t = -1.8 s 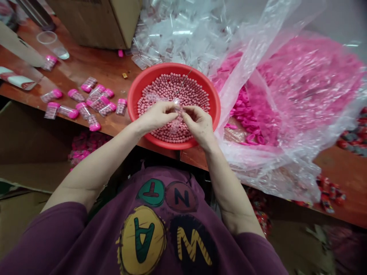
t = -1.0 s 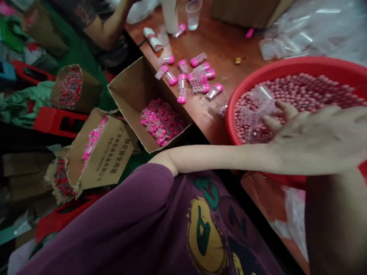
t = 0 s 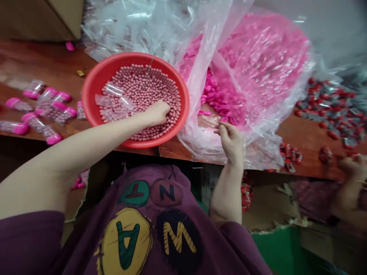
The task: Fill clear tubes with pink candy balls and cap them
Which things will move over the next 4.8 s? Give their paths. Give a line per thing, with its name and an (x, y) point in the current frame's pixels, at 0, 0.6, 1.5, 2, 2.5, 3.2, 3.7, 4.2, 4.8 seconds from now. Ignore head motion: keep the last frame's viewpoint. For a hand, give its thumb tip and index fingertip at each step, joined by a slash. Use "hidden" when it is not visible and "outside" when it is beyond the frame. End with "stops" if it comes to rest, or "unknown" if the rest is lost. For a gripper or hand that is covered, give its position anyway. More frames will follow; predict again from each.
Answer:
clear plastic candy tube: (152, 99) (157, 109) (152, 105) hidden hidden (148, 113) (147, 110) (145, 112) (148, 112)
pink plastic cap: hidden (206, 108) (181, 101) (183, 102) (185, 102) (158, 98) (146, 98) (145, 104) (151, 106)
left hand: (161, 117)/(165, 118) (158, 106)/(162, 104) (154, 111)/(156, 105) (156, 113)/(156, 116) unknown
right hand: (219, 125)/(216, 122) (205, 109)/(204, 108) (177, 102)/(180, 97) (179, 104)/(181, 97) (180, 107)/(183, 97) (158, 101)/(157, 91) (149, 100)/(146, 96) (151, 110)/(141, 101) (146, 122)/(146, 96)

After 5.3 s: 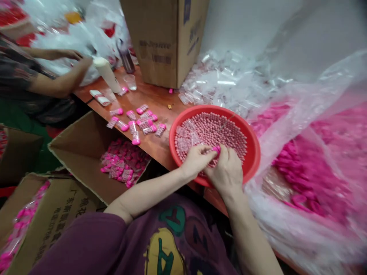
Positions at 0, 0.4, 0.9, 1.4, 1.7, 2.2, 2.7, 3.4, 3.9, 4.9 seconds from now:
clear plastic candy tube: (212, 154) (212, 155) (211, 155) (210, 154) (210, 153) (214, 158) (211, 156) (186, 154) hidden hidden
pink plastic cap: (216, 150) (216, 149) (214, 149) (211, 149) (213, 149) (217, 153) (215, 150) (188, 147) hidden hidden
left hand: (229, 150)/(217, 152) (219, 150)/(216, 149) (216, 149)/(215, 150) (213, 150)/(213, 153) (216, 149)/(215, 148) (220, 152)/(219, 150) (214, 148)/(214, 151) (189, 145)/(189, 144) (129, 148)/(133, 144) (211, 167)/(216, 167)
right hand: (208, 156)/(217, 142) (205, 157)/(217, 140) (206, 157)/(215, 142) (201, 159)/(211, 143) (205, 158)/(212, 141) (222, 151)/(217, 147) (201, 160)/(211, 144) (199, 158)/(204, 136) (200, 149)/(198, 148) (271, 204)/(268, 202)

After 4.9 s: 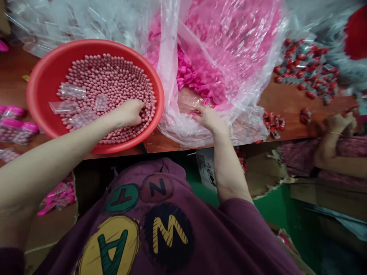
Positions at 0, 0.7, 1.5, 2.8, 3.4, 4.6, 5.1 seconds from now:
clear plastic candy tube: hidden (120, 112) hidden (110, 106) (111, 103) (113, 106) (111, 107)
pink plastic cap: hidden (152, 86) (139, 82) (108, 90) (124, 85) (125, 88) (126, 88)
left hand: (137, 121)/(142, 118) (120, 113)/(122, 102) unknown
right hand: (194, 116)/(193, 116) (152, 93)/(154, 79) (140, 87)/(140, 78) (112, 92)/(113, 88) (129, 89)/(126, 82) (133, 92)/(125, 84) (133, 92)/(127, 84)

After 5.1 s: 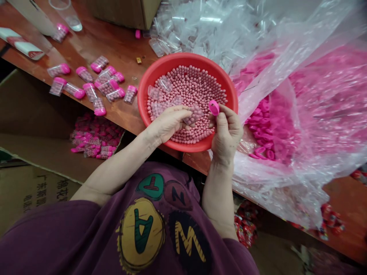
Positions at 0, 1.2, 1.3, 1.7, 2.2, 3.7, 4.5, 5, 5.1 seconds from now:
pink plastic cap: (214, 108) (202, 112) (205, 112) (199, 107) (196, 112) (198, 117) (197, 114) (197, 116) (194, 113)
left hand: (193, 113)/(195, 113) (194, 114)/(196, 115) (193, 113)/(196, 115) (194, 113)/(196, 111) (193, 115)/(195, 113) (199, 127)/(197, 122) (205, 116)/(198, 116) (203, 120)/(200, 118) (199, 115)/(199, 112)
right hand: (219, 114)/(217, 105) (208, 115)/(204, 110) (210, 115)/(206, 110) (204, 111)/(201, 104) (201, 119)/(195, 111) (200, 122)/(196, 117) (184, 127)/(193, 106) (185, 125)/(194, 110) (181, 125)/(194, 105)

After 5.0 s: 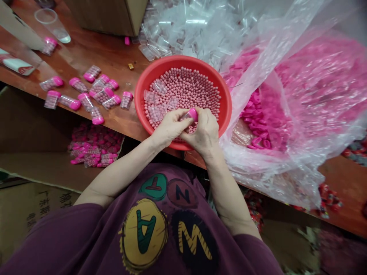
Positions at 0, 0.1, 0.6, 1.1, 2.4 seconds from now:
clear plastic candy tube: (187, 118) (184, 117) (107, 119) (115, 70) hidden
pink plastic cap: (193, 115) (189, 112) (106, 110) (118, 62) hidden
left hand: (199, 118)/(196, 116) (195, 113)/(195, 111) (105, 109)/(107, 107) (129, 71)/(125, 62) unknown
right hand: (182, 125)/(189, 110) (179, 125)/(188, 104) (178, 122)/(178, 115) (180, 123)/(178, 118) (208, 133)/(201, 123)

